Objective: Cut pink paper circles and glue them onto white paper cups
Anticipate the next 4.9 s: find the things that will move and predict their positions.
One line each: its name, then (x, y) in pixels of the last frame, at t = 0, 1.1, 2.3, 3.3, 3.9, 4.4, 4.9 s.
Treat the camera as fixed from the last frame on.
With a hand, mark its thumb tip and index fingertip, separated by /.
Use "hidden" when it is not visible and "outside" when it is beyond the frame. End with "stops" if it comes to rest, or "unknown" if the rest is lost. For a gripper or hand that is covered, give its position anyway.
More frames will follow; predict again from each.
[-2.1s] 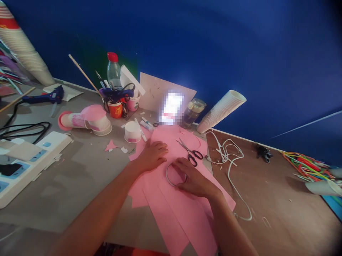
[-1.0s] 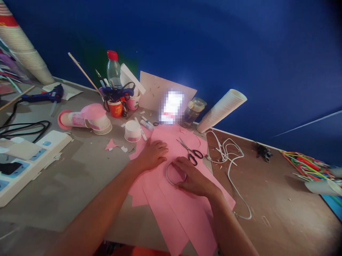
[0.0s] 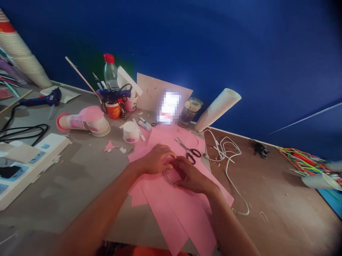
white marker pen: (140, 133) (140, 133) (140, 133) (140, 133) (140, 133) (134, 129) (148, 129)
left hand: (172, 167)/(176, 160) (174, 185)/(183, 157) (172, 187)/(183, 166) (172, 185)/(179, 163) (172, 184)/(179, 166) (172, 185)/(178, 167) (171, 184)/(181, 167)
right hand: (175, 185)/(169, 162) (175, 184)/(173, 157) (183, 153)/(179, 146) (142, 126)/(143, 123) (145, 126)/(144, 124) (141, 135)/(139, 128) (154, 133)/(149, 124)

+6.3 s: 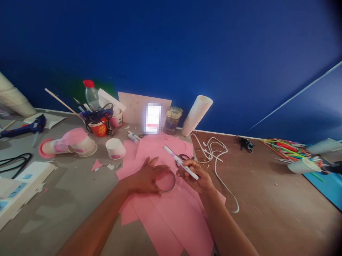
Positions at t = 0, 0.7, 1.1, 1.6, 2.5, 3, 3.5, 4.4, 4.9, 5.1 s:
metal ring: (165, 181) (164, 180) (164, 180) (164, 178) (163, 174) (160, 178) (163, 179) stops
white marker pen: (181, 163) (176, 172) (177, 166) (186, 174) (187, 173) (209, 165) (203, 170) (171, 184) stops
left hand: (162, 197)/(172, 169) (159, 166)/(161, 164) (162, 168)/(165, 167) (169, 181)/(168, 181) (168, 179)/(165, 185) (158, 165)/(156, 179) (157, 167)/(159, 168) (152, 166)/(156, 167) (155, 167)/(161, 166) (154, 168)/(161, 167)
right hand: (190, 169)/(186, 165) (190, 166)/(179, 170) (184, 171)/(177, 163) (170, 174)/(173, 177) (173, 172)/(174, 177) (197, 162)/(197, 168) (190, 159)/(187, 155) (165, 197)/(161, 168) (163, 196)/(159, 170) (163, 195)/(159, 171)

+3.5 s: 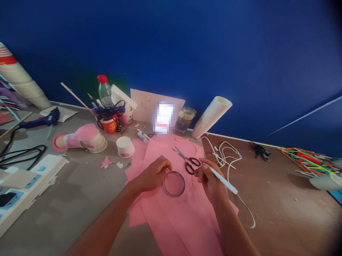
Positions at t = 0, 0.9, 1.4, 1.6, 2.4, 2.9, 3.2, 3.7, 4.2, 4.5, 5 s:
white marker pen: (221, 178) (182, 189) (181, 189) (181, 189) (182, 190) (189, 187) (183, 190) stops
left hand: (168, 170)/(170, 171) (162, 167)/(166, 168) stops
right hand: (205, 164)/(201, 159) (174, 201)/(171, 170) (173, 200)/(169, 173) (172, 199)/(169, 173) (174, 200)/(169, 173) (179, 197)/(176, 169) (178, 197)/(169, 177) (178, 199)/(169, 180) (178, 199)/(170, 182) (178, 199)/(170, 180) (181, 199)/(170, 182)

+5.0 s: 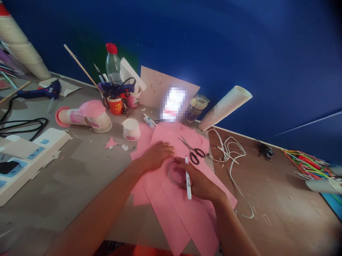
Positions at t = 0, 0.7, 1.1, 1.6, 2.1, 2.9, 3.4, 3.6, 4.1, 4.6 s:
left hand: (167, 155)/(175, 156) (172, 159)/(178, 162) (175, 176)/(185, 155) (164, 156)/(170, 153) (164, 156)/(169, 153) (164, 156)/(169, 153) (164, 156)/(169, 154) (164, 156)/(169, 154) (164, 156)/(169, 154) (171, 157)/(176, 151)

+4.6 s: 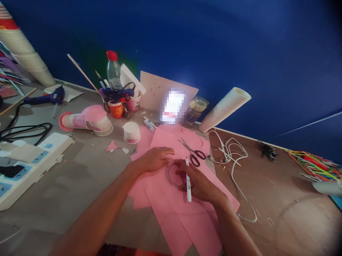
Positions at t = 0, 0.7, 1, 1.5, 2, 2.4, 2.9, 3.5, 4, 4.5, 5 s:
white marker pen: (188, 181) (188, 181) (188, 181) (200, 177) (213, 163) (212, 169) (209, 168) (205, 168) (204, 169) (209, 177) (207, 207)
left hand: (171, 160)/(176, 154) (175, 187)/(186, 163) (176, 187)/(185, 164) (173, 184)/(184, 167) stops
right hand: (184, 188)/(177, 173) (183, 187)/(181, 177) (183, 187)/(180, 176) (187, 179)/(187, 160) (207, 155)/(199, 155) (213, 163)/(201, 161) (203, 168)/(200, 162) (201, 165)/(197, 164) (200, 165)/(195, 165) (202, 174)/(198, 173) (197, 201)/(193, 193)

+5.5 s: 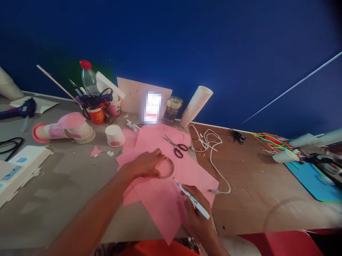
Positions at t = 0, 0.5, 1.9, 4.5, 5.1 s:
white marker pen: (193, 200) (171, 204) (207, 152) (188, 141) (170, 164)
left hand: (160, 177)/(166, 161) (159, 177)/(163, 163) (159, 177)/(164, 168) unknown
right hand: (186, 197)/(181, 189) (166, 199)/(158, 189) (203, 150)/(197, 150) (183, 139)/(178, 140) (164, 178)/(164, 157)

